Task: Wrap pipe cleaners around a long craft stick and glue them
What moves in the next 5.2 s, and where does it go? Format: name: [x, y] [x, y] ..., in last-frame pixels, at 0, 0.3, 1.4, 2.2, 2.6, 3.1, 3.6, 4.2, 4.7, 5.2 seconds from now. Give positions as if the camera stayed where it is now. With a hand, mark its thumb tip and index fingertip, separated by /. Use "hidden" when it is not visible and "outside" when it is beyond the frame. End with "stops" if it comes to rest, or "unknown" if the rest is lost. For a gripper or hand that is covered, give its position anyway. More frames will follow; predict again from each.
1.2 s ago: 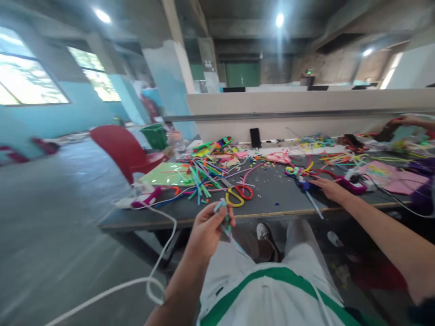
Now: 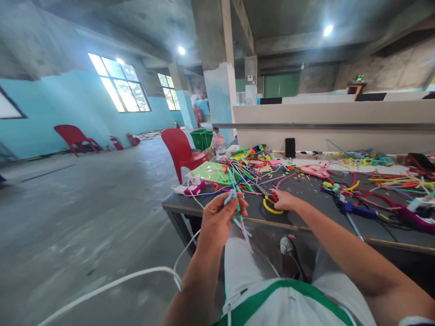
craft stick wrapped in pink, green and blue pipe cleaners: [241, 218] [246, 220] [266, 220] [268, 225] [271, 228] [270, 230] [285, 225] [293, 226] [300, 217] [317, 192]
scissors with red and yellow handles: [269, 199] [296, 200] [300, 226] [306, 234] [307, 230] [311, 207] [319, 212] stops
left hand: [238, 200]/[242, 196] [248, 205]/[252, 202] [274, 222]/[276, 226] [274, 230]/[280, 229] [274, 231]/[280, 228] [280, 219]/[283, 217] [293, 220]/[292, 217] [285, 212]/[286, 214] [275, 207]/[283, 202] [274, 203]/[278, 198]
right hand: [277, 206]/[273, 195] [295, 206]/[291, 201] [315, 242]/[296, 220] [319, 248]/[303, 234] [318, 238]/[305, 226] [305, 206]/[301, 199] [298, 215]/[295, 213] [294, 209]/[293, 207] [302, 202]/[297, 200] [324, 168]/[325, 166]

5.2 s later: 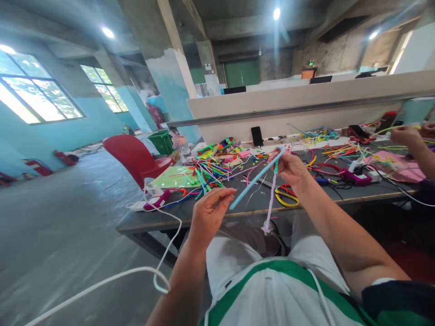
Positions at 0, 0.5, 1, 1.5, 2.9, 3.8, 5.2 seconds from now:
craft stick wrapped in pink, green and blue pipe cleaners: [275, 176] [271, 198] [261, 219] [244, 225] [251, 236] [245, 215] [252, 203]
left hand: [231, 198]/[235, 191] [247, 200]/[251, 194] [245, 214]/[251, 204] [244, 219]/[248, 219] [238, 228]/[242, 228] [242, 214]/[245, 218] [253, 216]/[256, 214]
right hand: [277, 152]/[278, 150] [264, 177]/[263, 176] [248, 206]/[248, 207] [243, 226]/[248, 229] [245, 227]/[247, 229] [247, 215]/[245, 213] [255, 206]/[251, 208]

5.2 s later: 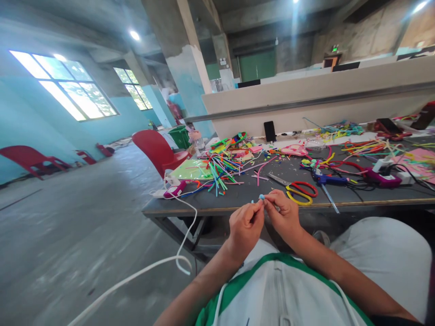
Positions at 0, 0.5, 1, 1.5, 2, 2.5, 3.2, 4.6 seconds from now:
craft stick wrapped in pink, green and blue pipe cleaners: [262, 198] [263, 196] [264, 202] [250, 180] [249, 182] [253, 193] [254, 179] [262, 203]
left hand: [261, 211]/[265, 209] [257, 208]/[261, 201] [255, 195]/[260, 189] [250, 182]/[250, 177] [249, 179]/[247, 182] [253, 193]/[249, 194] [254, 184]/[254, 187] [256, 176]/[256, 178]
right hand: [264, 202]/[260, 203] [265, 197]/[263, 197] [257, 193]/[264, 184] [253, 181]/[257, 179] [250, 181]/[255, 181] [257, 187]/[259, 190] [257, 176]/[261, 181] [263, 180]/[260, 188]

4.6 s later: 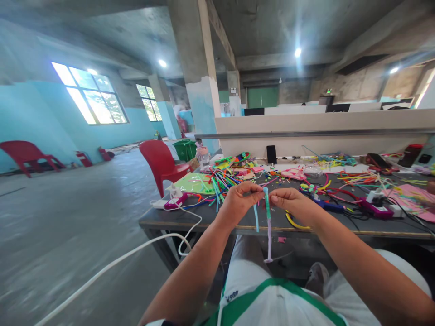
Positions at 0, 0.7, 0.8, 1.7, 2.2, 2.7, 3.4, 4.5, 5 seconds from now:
craft stick wrapped in pink, green and blue pipe cleaners: [268, 218] [276, 218] [277, 218] [280, 226] [279, 229] [271, 207] [303, 204] [289, 208] [289, 208]
left hand: [265, 194]/[264, 195] [264, 195]/[265, 199] [263, 196]/[264, 199] [257, 206]/[269, 204] [259, 208]/[266, 209] [249, 193]/[248, 195] [284, 215]/[283, 216] [279, 231]/[279, 232] [277, 231]/[281, 233]
right hand: [271, 197]/[267, 205] [267, 197]/[270, 204] [268, 196]/[271, 203] [266, 210]/[267, 216] [262, 213]/[268, 222] [281, 198]/[275, 203] [287, 212]/[287, 215] [281, 225]/[281, 230] [282, 225]/[281, 229]

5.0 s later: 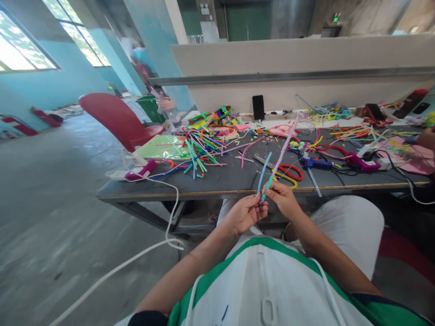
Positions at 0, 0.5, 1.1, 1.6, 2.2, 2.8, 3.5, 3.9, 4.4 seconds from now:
left hand: [260, 196]/[264, 198] [266, 200]/[264, 202] [263, 196]/[263, 200] [264, 198]/[262, 203] [264, 204]/[264, 207] [263, 207]/[263, 211] [258, 198]/[257, 206] [259, 199]/[259, 205] [261, 201]/[260, 207]

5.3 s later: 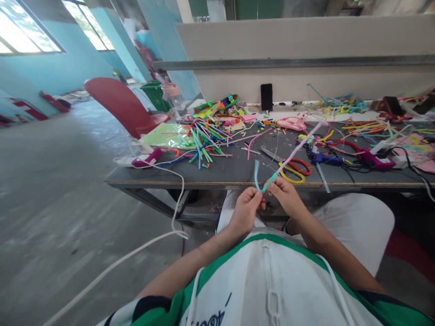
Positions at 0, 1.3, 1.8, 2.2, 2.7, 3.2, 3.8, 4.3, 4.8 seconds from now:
craft stick wrapped in pink, green and blue pipe cleaners: [282, 167] [296, 173] [283, 171] [284, 172] [287, 169] [301, 176] [301, 177] [292, 172] [290, 172]
left hand: [263, 192]/[262, 199] [262, 196]/[263, 195] [263, 205]/[259, 205] [263, 206]/[263, 207] [262, 197]/[263, 199] [262, 200]/[263, 195] [261, 197]/[263, 200] [261, 193]/[261, 196] [257, 199]/[260, 199]
right hand: [269, 184]/[268, 190] [267, 188]/[267, 192] [264, 198]/[264, 201] [264, 200]/[266, 204] [264, 191]/[265, 193] stops

